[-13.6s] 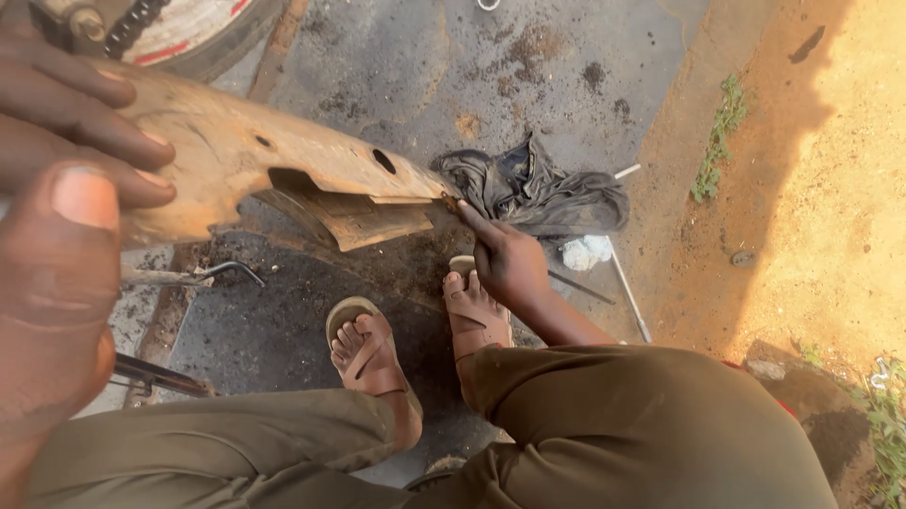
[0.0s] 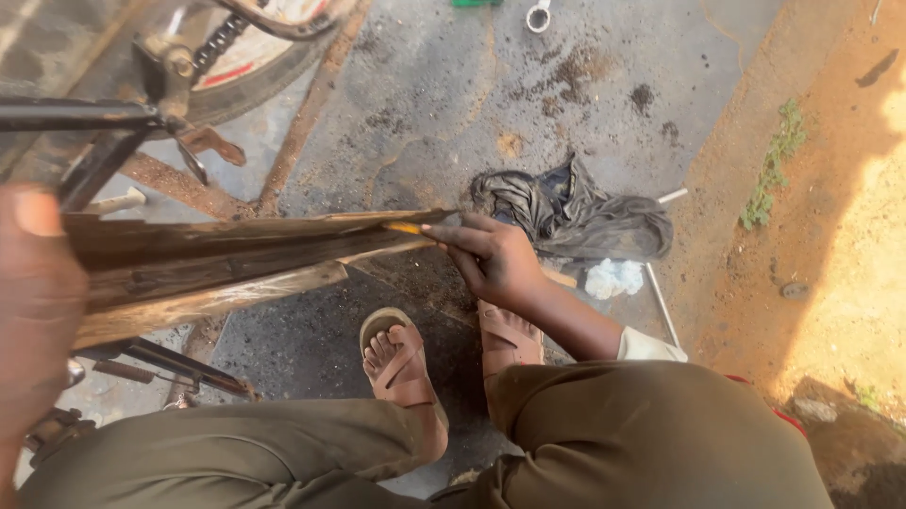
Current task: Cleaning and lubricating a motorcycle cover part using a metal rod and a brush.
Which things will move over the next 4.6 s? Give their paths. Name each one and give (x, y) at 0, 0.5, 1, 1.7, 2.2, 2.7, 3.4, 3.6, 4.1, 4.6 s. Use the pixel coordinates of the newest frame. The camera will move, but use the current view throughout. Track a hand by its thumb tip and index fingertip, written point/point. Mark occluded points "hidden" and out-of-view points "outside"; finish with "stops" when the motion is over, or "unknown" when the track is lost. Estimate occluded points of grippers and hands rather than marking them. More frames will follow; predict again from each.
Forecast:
rusty metal motorcycle chain cover: hidden hidden hidden (231, 281) (138, 302) (52, 308) (107, 337) (115, 344) (194, 287) (230, 273)
thin metal blade with yellow end: (411, 229) (423, 229) (443, 234) (469, 241) (383, 232) hidden hidden hidden hidden (392, 266)
right hand: (446, 252)/(425, 231) (461, 251)/(447, 233) (465, 247)/(451, 233) (483, 255)/(470, 235) (459, 248)/(394, 230) (450, 253)/(422, 225) (458, 247)/(449, 237) (461, 242)/(439, 234) (453, 267)/(430, 250) (448, 287)/(414, 260)

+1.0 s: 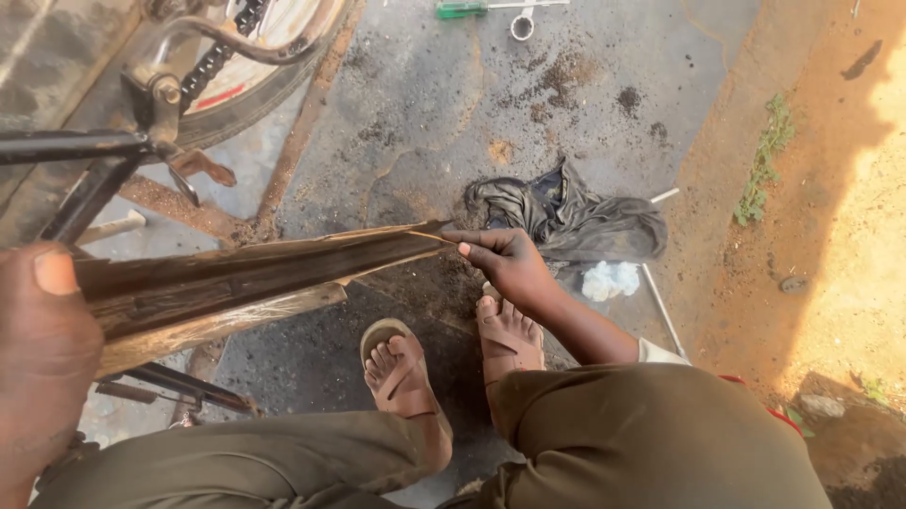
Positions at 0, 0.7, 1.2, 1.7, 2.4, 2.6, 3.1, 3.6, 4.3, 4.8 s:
rusty metal motorcycle chain cover: hidden (219, 290) (118, 312) (33, 320) (89, 347) (99, 353) (178, 297) (217, 282) (231, 264) (240, 275)
thin metal blade with yellow end: (436, 238) (462, 244) (373, 237) hidden hidden hidden hidden (383, 270) (465, 233) (404, 261)
right hand: (457, 249)/(444, 236) (476, 258)/(462, 238) (448, 251)/(382, 235) (440, 256)/(410, 229) (448, 250)/(438, 240) (450, 245)/(427, 237) (444, 270)/(419, 254) (440, 289)/(403, 264) (496, 267)/(477, 241) (448, 269)/(422, 250)

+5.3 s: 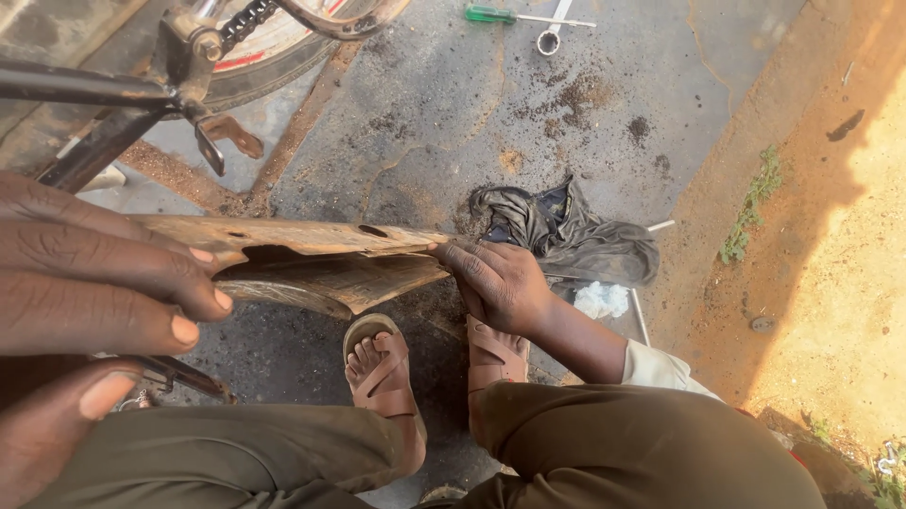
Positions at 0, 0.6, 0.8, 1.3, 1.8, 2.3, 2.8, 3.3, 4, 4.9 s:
rusty metal motorcycle chain cover: (276, 259) (283, 257) (264, 261) (282, 261) (309, 263) (320, 261) (312, 266) (327, 288) (300, 267) (318, 289)
thin metal blade with yellow end: (425, 253) (412, 255) (475, 263) (438, 266) (426, 261) (437, 259) hidden hidden (451, 254) (440, 275)
left hand: (167, 354)/(179, 322) (156, 332)/(176, 309) (99, 305)/(115, 289) (117, 336)/(147, 314) (137, 345)/(156, 322) (153, 343)/(172, 308) (171, 351)/(202, 314) (185, 381)/(231, 350) (159, 374)/(198, 334) (175, 370)/(206, 342)
right hand: (457, 266)/(440, 246) (460, 274)/(435, 246) (507, 285)/(482, 255) (483, 290)/(459, 263) (468, 285)/(446, 258) (466, 272)/(449, 251) (454, 273)/(431, 249) (448, 283)/(428, 265) (484, 276)/(469, 256) (472, 281)/(454, 263)

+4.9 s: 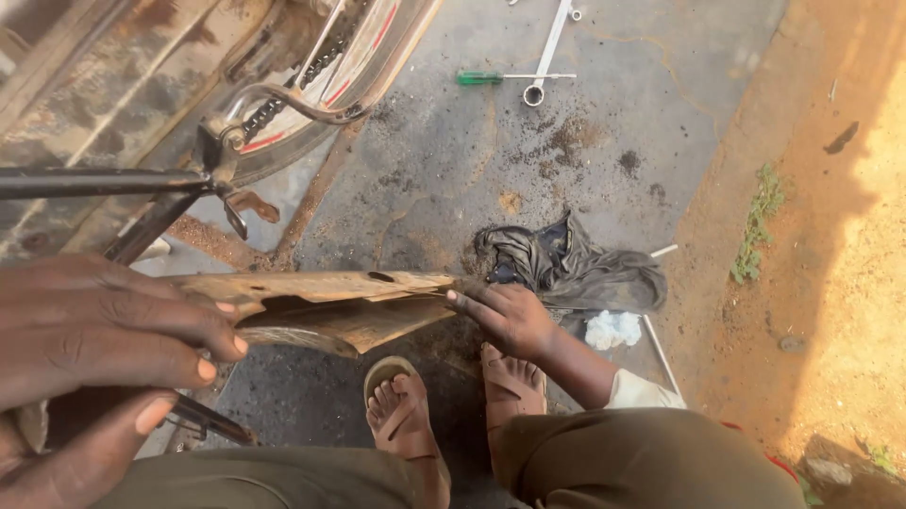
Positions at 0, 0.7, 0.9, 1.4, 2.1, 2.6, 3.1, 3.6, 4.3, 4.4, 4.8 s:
rusty metal motorcycle chain cover: (297, 308) (287, 287) (270, 286) (283, 288) (297, 300) (288, 287) (297, 291) (308, 300) (361, 240) (392, 208) (428, 207)
thin metal blade with yellow end: (433, 294) (466, 281) (468, 267) (443, 276) (474, 287) (473, 281) (467, 287) (451, 279) (627, 260) (668, 255) (724, 248)
left hand: (173, 381)/(199, 356) (136, 354)/(155, 335) (106, 355)/(138, 337) (128, 359)/(160, 343) (144, 360)/(164, 345) (138, 366)/(157, 353) (158, 366)/(173, 344) (172, 395)/(206, 365) (447, 281)/(395, 186) (466, 262)/(399, 154) (473, 250)/(408, 168)
right hand: (465, 299)/(445, 282) (495, 317)/(475, 278) (503, 301)/(486, 271) (486, 305)/(461, 277) (505, 312)/(487, 284) (512, 309)/(485, 283) (501, 314)/(480, 287) (485, 299)/(465, 282) (511, 255)/(474, 236) (521, 248)/(479, 230) (516, 241)/(489, 237)

